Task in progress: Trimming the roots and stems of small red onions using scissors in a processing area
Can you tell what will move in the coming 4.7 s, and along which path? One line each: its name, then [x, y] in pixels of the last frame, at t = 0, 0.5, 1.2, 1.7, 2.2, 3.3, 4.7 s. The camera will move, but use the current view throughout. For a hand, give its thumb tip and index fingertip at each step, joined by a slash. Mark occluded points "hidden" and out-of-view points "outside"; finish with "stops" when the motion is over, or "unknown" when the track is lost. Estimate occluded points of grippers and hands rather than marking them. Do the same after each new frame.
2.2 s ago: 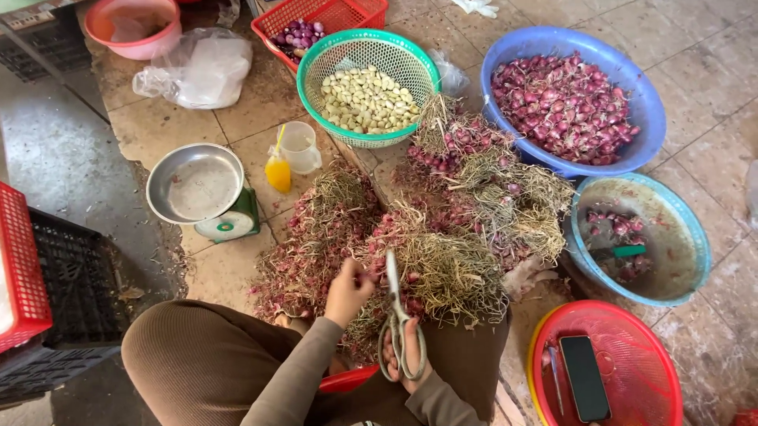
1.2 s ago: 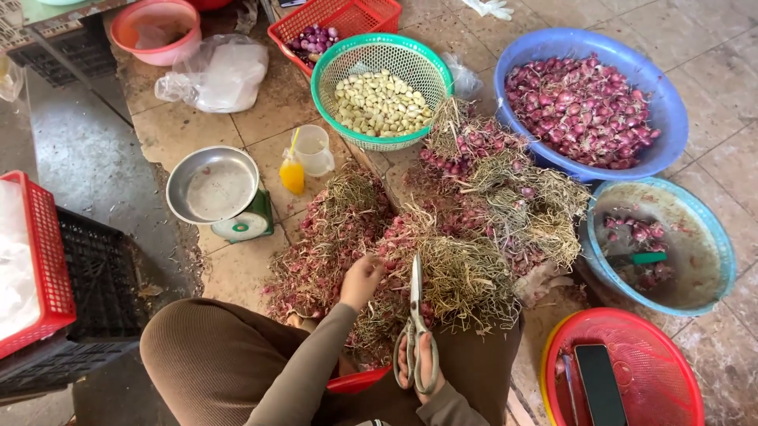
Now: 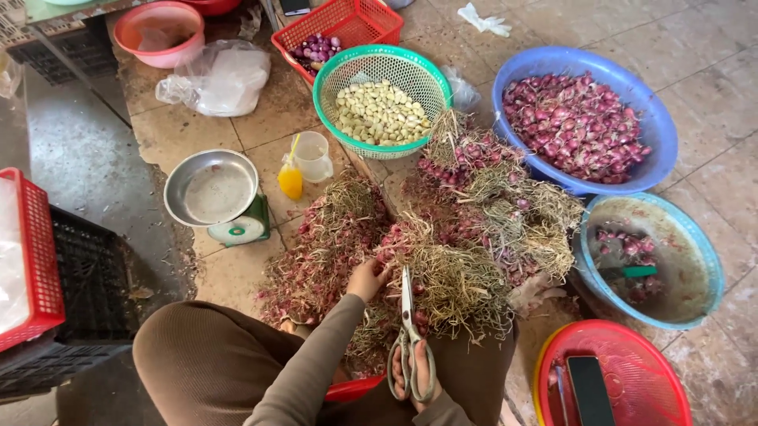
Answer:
metal scissors with grey handles: [409, 325] [399, 331] [390, 328] [402, 316] [421, 314] [398, 325] [398, 325]
left hand: [388, 274]/[380, 264] [382, 284]/[382, 273] [371, 275]/[368, 269] [366, 287]/[364, 282] [565, 96]/[552, 92] [385, 274]/[369, 268] [383, 291]/[386, 294]
right hand: [424, 339]/[391, 356] [414, 347]/[389, 366] [404, 337]/[377, 354] [413, 324]/[387, 342] [439, 332]/[397, 340] [406, 337]/[386, 350] [414, 335]/[386, 352]

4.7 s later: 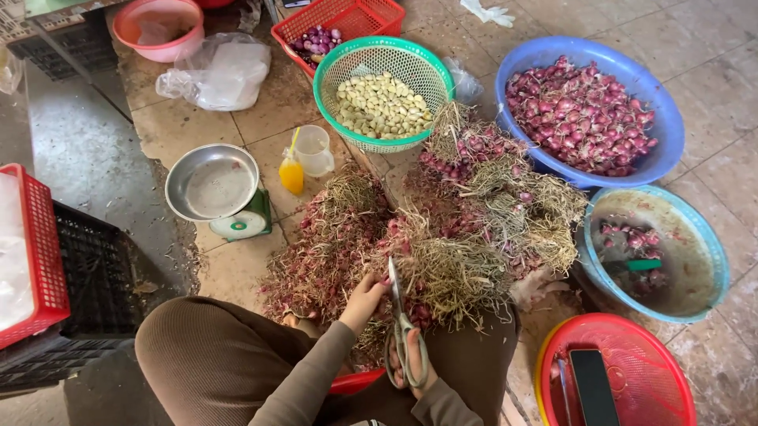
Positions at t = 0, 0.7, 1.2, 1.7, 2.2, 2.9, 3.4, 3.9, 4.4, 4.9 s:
metal scissors with grey handles: [400, 319] [407, 318] [400, 318] [409, 313] [388, 319] [397, 318] [436, 345] [418, 339] [428, 319] [417, 307]
handful of trimmed red onions: hidden hidden hidden hidden hidden hidden hidden hidden [392, 274] [388, 256]
left hand: [385, 286]/[388, 289] [381, 260]/[374, 253] [374, 285]/[376, 277] [378, 251]/[383, 234] [373, 270]/[367, 273] [363, 281]/[376, 282] [422, 292]/[424, 276] [404, 286]/[403, 268] [399, 281]/[400, 271] [395, 265]/[400, 253]
right hand: [416, 329]/[388, 347] [419, 329]/[388, 345] [411, 330]/[389, 350] [426, 325]/[393, 341] [402, 322]/[376, 345] [413, 329]/[386, 351] [456, 366]/[418, 380] [441, 350]/[398, 374] [443, 336]/[414, 349] [434, 315]/[411, 319]

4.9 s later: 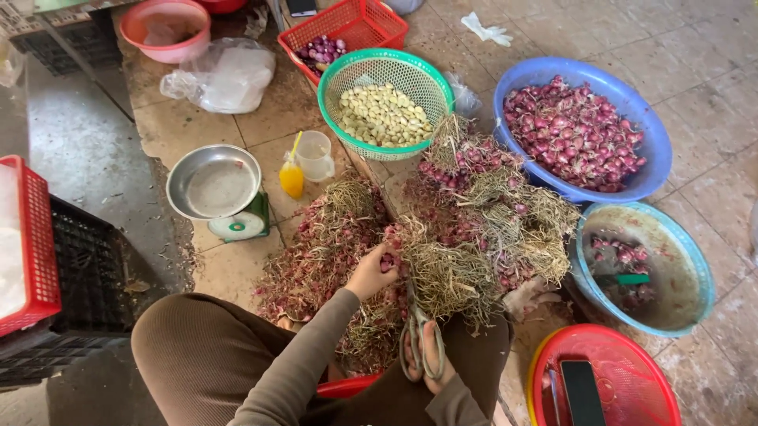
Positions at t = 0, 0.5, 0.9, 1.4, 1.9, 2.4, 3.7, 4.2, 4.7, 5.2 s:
metal scissors with grey handles: [415, 314] [416, 333] [408, 324] [429, 318] [442, 322] [414, 339] [396, 316] [385, 310] [401, 305] [401, 310]
handful of trimmed red onions: [387, 262] [365, 261] [572, 87] hidden hidden hidden hidden hidden hidden hidden
left hand: [395, 271]/[399, 259] [368, 246]/[371, 238] [565, 34]/[517, 49] [421, 259]/[429, 252] [393, 253]/[411, 246] [383, 260]/[385, 243] [373, 250]/[369, 254] [371, 263]/[370, 269] [381, 246]/[385, 239] [386, 258]/[396, 241]
right hand: [431, 321]/[408, 325] [444, 347]/[399, 364] [435, 345]/[392, 358] [466, 345]/[410, 342] [475, 348]/[421, 344] [441, 365]/[403, 369] [405, 320]/[382, 337] [394, 317]/[381, 316] [414, 312]/[384, 330] [412, 313]/[383, 335]

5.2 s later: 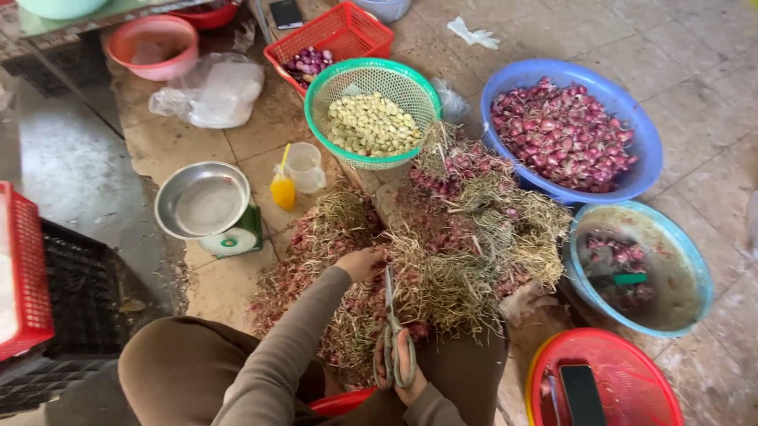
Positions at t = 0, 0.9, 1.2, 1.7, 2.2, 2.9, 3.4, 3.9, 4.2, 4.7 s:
left hand: [376, 269]/[386, 252] [363, 269]/[365, 270] [359, 281]/[362, 267] [350, 289]/[356, 292] [372, 275]/[386, 259] [357, 286]/[367, 283] [375, 276]/[373, 272] [363, 292]/[364, 285] [353, 275]/[355, 274] [530, 119]/[516, 119]
right hand: [404, 326]/[375, 349] [411, 326]/[379, 342] [399, 336]/[374, 356] [401, 337]/[380, 352] [412, 330]/[386, 345] [406, 333]/[381, 352] [401, 335]/[377, 355] [386, 338]/[368, 356] [402, 329]/[374, 345] [415, 331]/[380, 346]

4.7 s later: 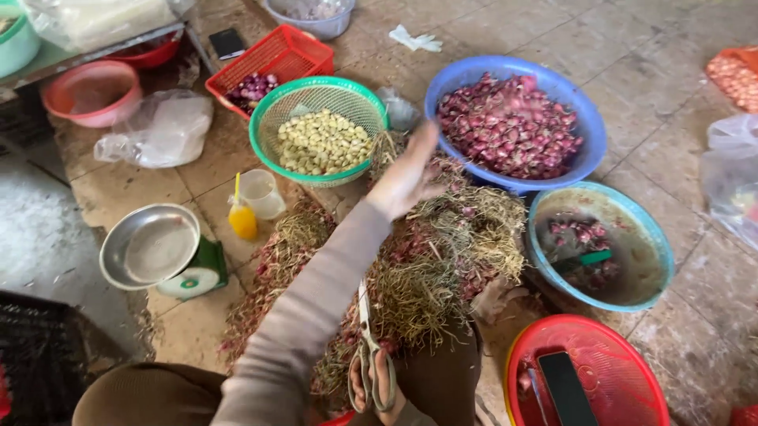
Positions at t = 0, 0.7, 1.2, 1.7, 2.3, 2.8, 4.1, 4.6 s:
metal scissors with grey handles: [366, 338] [365, 356] [357, 358] [369, 348] [369, 339] [354, 351] [368, 344] [375, 358]
left hand: [431, 125]/[433, 124] [340, 311]/[340, 305] [334, 316]/[331, 313] [335, 297]/[345, 283] [319, 301]/[327, 296] [335, 283]/[334, 270] [347, 322]/[351, 313] [340, 309]/[343, 297]
right hand: [382, 347]/[350, 368] [381, 365]/[352, 398] [367, 361]/[351, 389] [378, 358]/[357, 371] [383, 351]/[355, 369] [368, 352]/[346, 386] [387, 355]/[361, 382] [394, 363]/[367, 392]

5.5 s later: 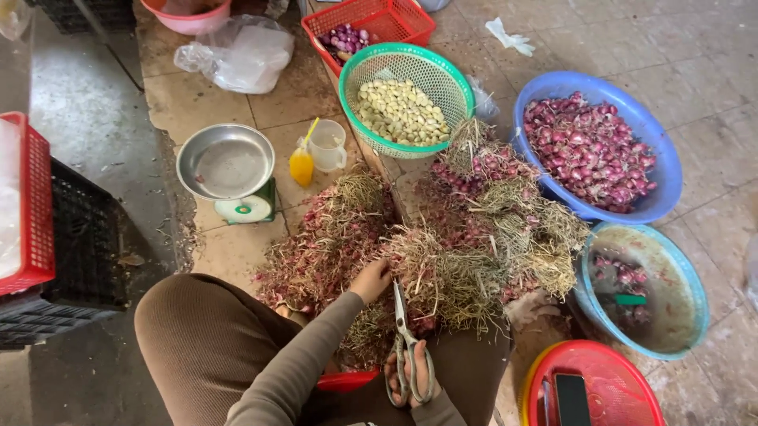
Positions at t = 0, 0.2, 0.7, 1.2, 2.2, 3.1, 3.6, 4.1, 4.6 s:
metal scissors with grey handles: [403, 333] [403, 330] [403, 337] [401, 320] [408, 361] [357, 351] [363, 350] [419, 317] [451, 283]
bunch of red onions with dry stems: [443, 279] [443, 279] [443, 279] [443, 279] [443, 279] [425, 268] [443, 293] [432, 299] [442, 269]
left hand: [391, 273]/[394, 265] [386, 276]/[395, 265] [385, 266]/[381, 267] [378, 282]/[381, 287] [604, 111]/[578, 116] [402, 248]/[417, 232] [442, 253]/[466, 256] [415, 208]/[431, 200] [406, 269]/[404, 245]
right hand: [422, 338]/[387, 360] [420, 336]/[385, 357] [416, 342]/[384, 360] [409, 326]/[390, 334] [408, 318]/[392, 341] [355, 361]/[354, 372] [359, 353]/[358, 365] [429, 338]/[398, 343] [461, 284]/[432, 299]

